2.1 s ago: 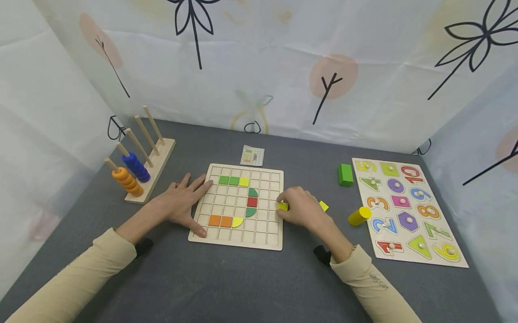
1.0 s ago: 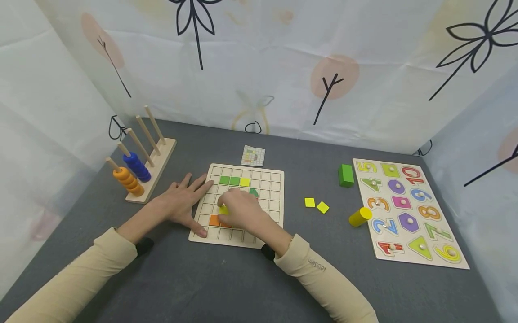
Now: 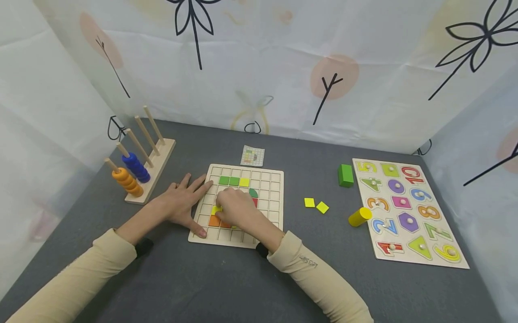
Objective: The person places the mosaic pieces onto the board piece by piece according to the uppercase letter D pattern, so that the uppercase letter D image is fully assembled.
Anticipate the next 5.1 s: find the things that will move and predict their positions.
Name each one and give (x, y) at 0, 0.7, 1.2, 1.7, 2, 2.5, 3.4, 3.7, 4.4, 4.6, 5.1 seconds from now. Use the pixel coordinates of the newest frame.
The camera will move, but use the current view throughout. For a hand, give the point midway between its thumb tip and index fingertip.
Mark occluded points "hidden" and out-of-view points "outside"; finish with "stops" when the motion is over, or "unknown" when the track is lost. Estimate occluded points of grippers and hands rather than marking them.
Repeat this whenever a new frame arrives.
yellow square mosaic tile: (309, 203) (309, 203) (309, 203) (309, 203) (309, 203) (309, 203) (308, 204) (307, 204) (291, 202) (283, 201) (262, 198)
right hand: (217, 216) (220, 214) (233, 204) (273, 200) (292, 201) (303, 204) (300, 205) (300, 206) (284, 204) (276, 203) (254, 201)

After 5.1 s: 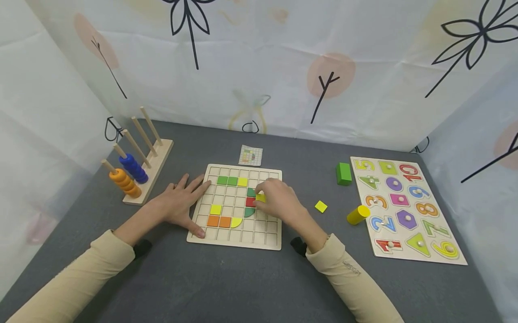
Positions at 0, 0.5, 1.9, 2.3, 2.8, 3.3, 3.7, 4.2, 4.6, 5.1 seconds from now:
yellow square mosaic tile: (261, 197) (229, 199) (218, 199) stops
right hand: (252, 200) (222, 201) (218, 205) (217, 203) (216, 200) (236, 195) (270, 195) (302, 198) (311, 204) (314, 206)

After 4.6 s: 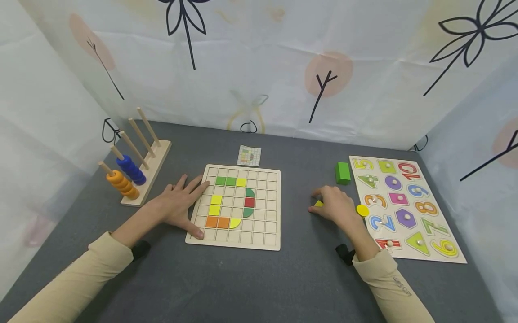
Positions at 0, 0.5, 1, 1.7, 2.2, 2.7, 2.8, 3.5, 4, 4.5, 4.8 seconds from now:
yellow square mosaic tile: (319, 205) (319, 205) (318, 205) (301, 203) (279, 197) (249, 193) (245, 193) (217, 193) stops
right hand: (310, 204) (313, 206) (312, 207) (296, 203) (273, 199) (244, 196) (239, 195) (211, 193) (214, 191) (218, 192) (218, 192)

